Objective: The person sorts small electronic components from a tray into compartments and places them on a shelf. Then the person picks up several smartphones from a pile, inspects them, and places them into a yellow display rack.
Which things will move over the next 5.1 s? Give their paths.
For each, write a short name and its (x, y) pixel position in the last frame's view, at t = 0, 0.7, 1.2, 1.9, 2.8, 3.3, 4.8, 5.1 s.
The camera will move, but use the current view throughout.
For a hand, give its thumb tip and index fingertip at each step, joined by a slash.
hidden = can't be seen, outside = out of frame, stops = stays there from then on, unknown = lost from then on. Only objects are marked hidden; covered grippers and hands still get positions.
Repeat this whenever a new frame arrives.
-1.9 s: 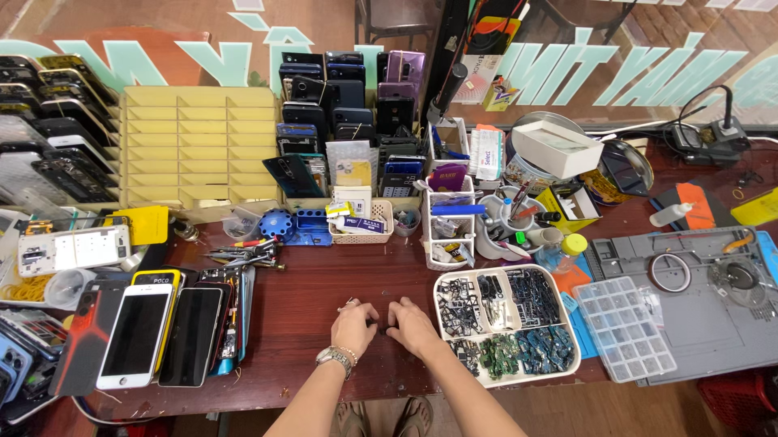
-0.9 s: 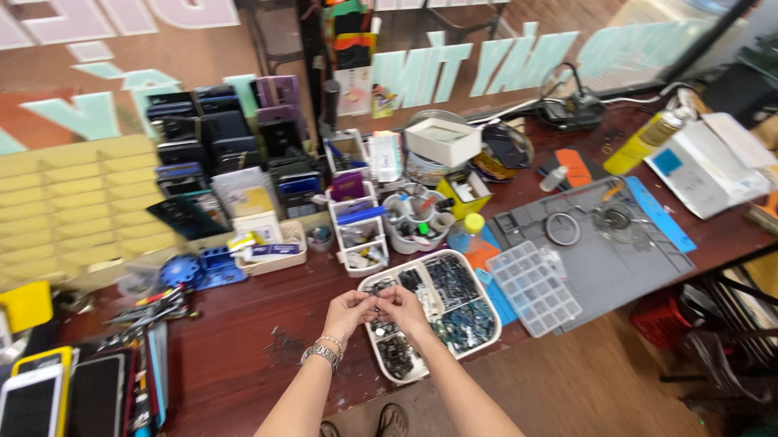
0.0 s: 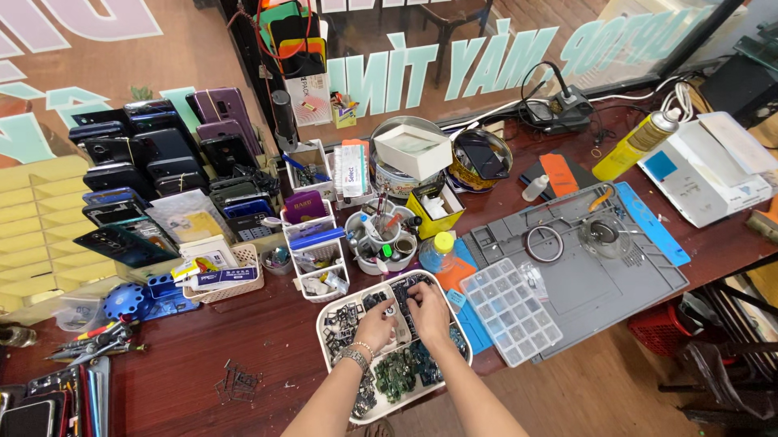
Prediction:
bunch of small dark components: hidden hidden hidden (264, 368) (341, 322) (419, 309) hidden hidden
left hand: (392, 321)/(393, 299) (365, 303)/(367, 295) (257, 345)/(259, 340) (243, 369)/(243, 365) (338, 324)/(338, 322) (414, 316)/(410, 307) (220, 362)/(221, 361) (237, 374)/(228, 371)
right hand: (410, 302)/(414, 294) (371, 305)/(373, 296) (281, 354)/(284, 345) (270, 372)/(278, 364) (343, 334)/(343, 331) (425, 311)/(429, 305) (270, 366)/(271, 357) (262, 376)/(267, 366)

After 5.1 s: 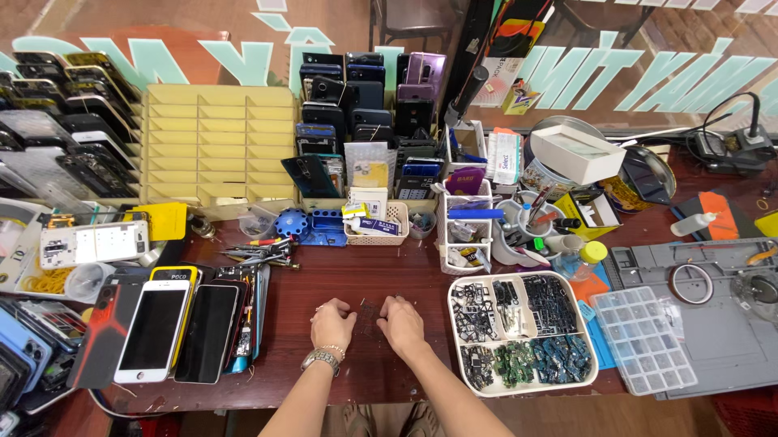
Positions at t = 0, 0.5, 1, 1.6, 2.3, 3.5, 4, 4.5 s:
bunch of small dark components: hidden (369, 309) (413, 292) (493, 307) (542, 300) hidden hidden hidden
left hand: (354, 314)/(346, 309) (360, 311)/(356, 310) (408, 296)/(408, 291) (485, 314)/(484, 308) (511, 313)/(513, 293) (397, 294)/(396, 289) (352, 323)/(339, 308) (358, 310)/(354, 305)
right hand: (381, 323)/(387, 316) (377, 314)/(380, 310) (417, 300)/(416, 294) (496, 315)/(496, 307) (544, 307)/(549, 297) (413, 307)/(417, 300) (367, 339)/(374, 325) (373, 312)/(382, 305)

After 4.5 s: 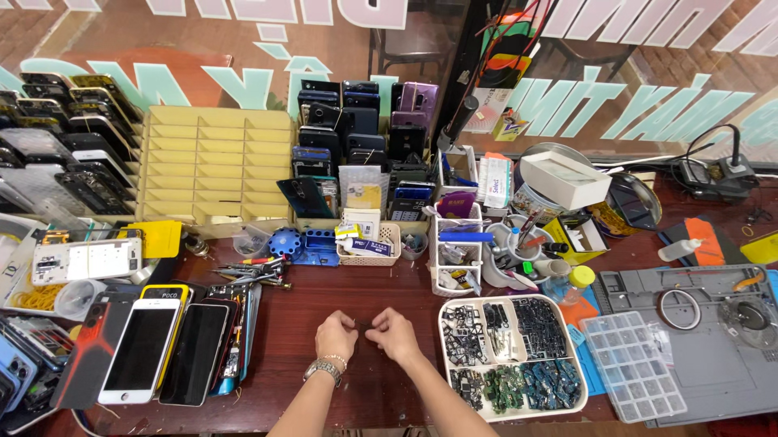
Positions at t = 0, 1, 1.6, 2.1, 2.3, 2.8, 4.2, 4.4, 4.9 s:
white compartment tray of components: (511, 357) (511, 357) (511, 357) (511, 357) (511, 357) (511, 357) (511, 357) (491, 352) (495, 353)
bunch of small dark components: (366, 325) (466, 303) (523, 316) hidden hidden hidden hidden hidden hidden
left hand: (353, 331)/(349, 325) (462, 300)/(460, 297) (506, 317)/(506, 312) (467, 307)/(468, 306) (413, 303)/(411, 301) (352, 331)/(341, 324) (475, 316)/(471, 309) (442, 320)/(413, 306) (441, 318)/(416, 306)
right hand: (368, 334)/(377, 326) (468, 313)/(467, 305) (530, 323)/(535, 315) (490, 312)/(496, 301) (428, 317)/(431, 309) (367, 335)/(366, 326) (548, 331)/(557, 320) (543, 337)/(548, 327) (546, 336)/(547, 336)

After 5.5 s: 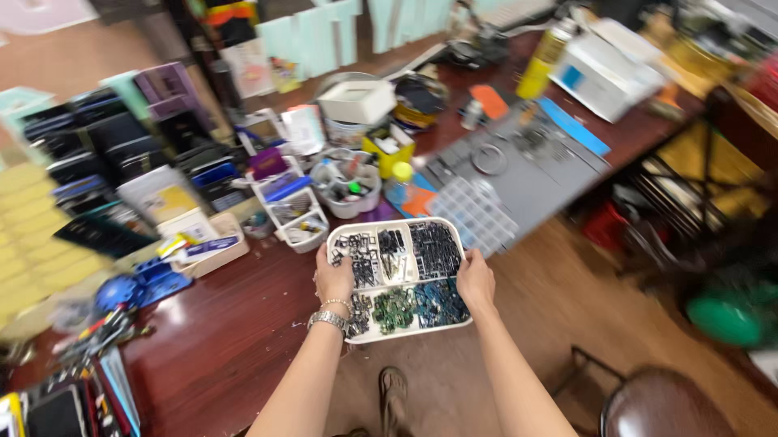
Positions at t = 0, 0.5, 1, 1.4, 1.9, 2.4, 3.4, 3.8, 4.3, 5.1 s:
white compartment tray of components: (399, 279) (487, 339) outside outside outside outside outside outside outside outside
left hand: (348, 258)/(323, 246) (442, 275)/(427, 268) (589, 380)/(570, 359) outside outside outside outside outside outside outside
right hand: (466, 260)/(466, 257) (569, 363)/(569, 360) outside outside outside outside outside outside outside outside

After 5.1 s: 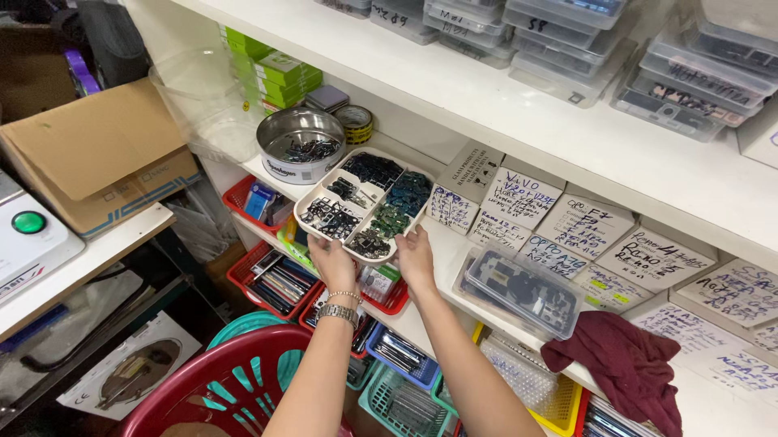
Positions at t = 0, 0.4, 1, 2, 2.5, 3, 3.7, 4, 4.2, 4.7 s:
white compartment tray of components: (365, 204) (380, 196) (366, 180) (366, 180) (366, 180) hidden hidden hidden hidden hidden
left hand: (337, 240)/(310, 230) (356, 234)/(339, 220) (350, 260)/(355, 254) (448, 333)/(452, 329) outside outside unknown
right hand: (399, 237)/(412, 226) (397, 244)/(416, 231) (373, 252)/(374, 244) (469, 333)/(465, 325) outside outside unknown

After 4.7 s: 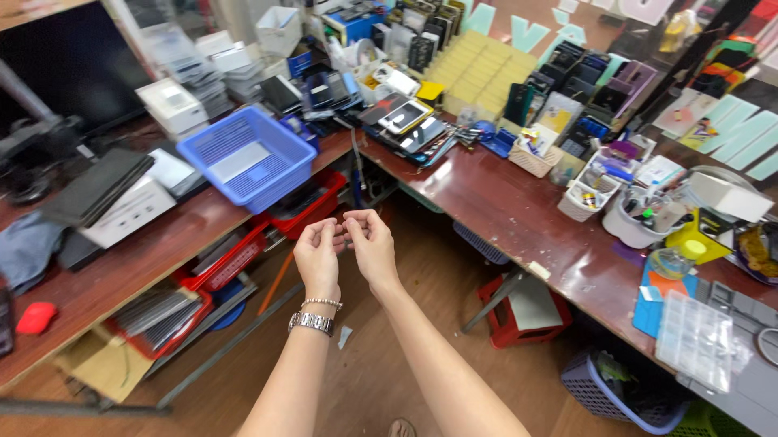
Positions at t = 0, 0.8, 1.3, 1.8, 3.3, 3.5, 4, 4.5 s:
white smartphone: (405, 115) (405, 115) (405, 115) (409, 68) (415, 36) (414, 34) stops
left hand: (330, 222)/(335, 220) (415, 136)/(419, 139) (417, 116)/(417, 119) (402, 138)/(387, 111) (411, 103)/(417, 107) (412, 101)/(415, 107) (411, 98)/(416, 102) (421, 107)/(409, 98)
right hand: (350, 220)/(346, 217) (429, 136)/(425, 136) (436, 117)/(432, 117) (420, 134)/(418, 137) (417, 90)/(426, 95) (416, 88)/(419, 93) (417, 92)/(417, 94) (421, 95)/(423, 98)

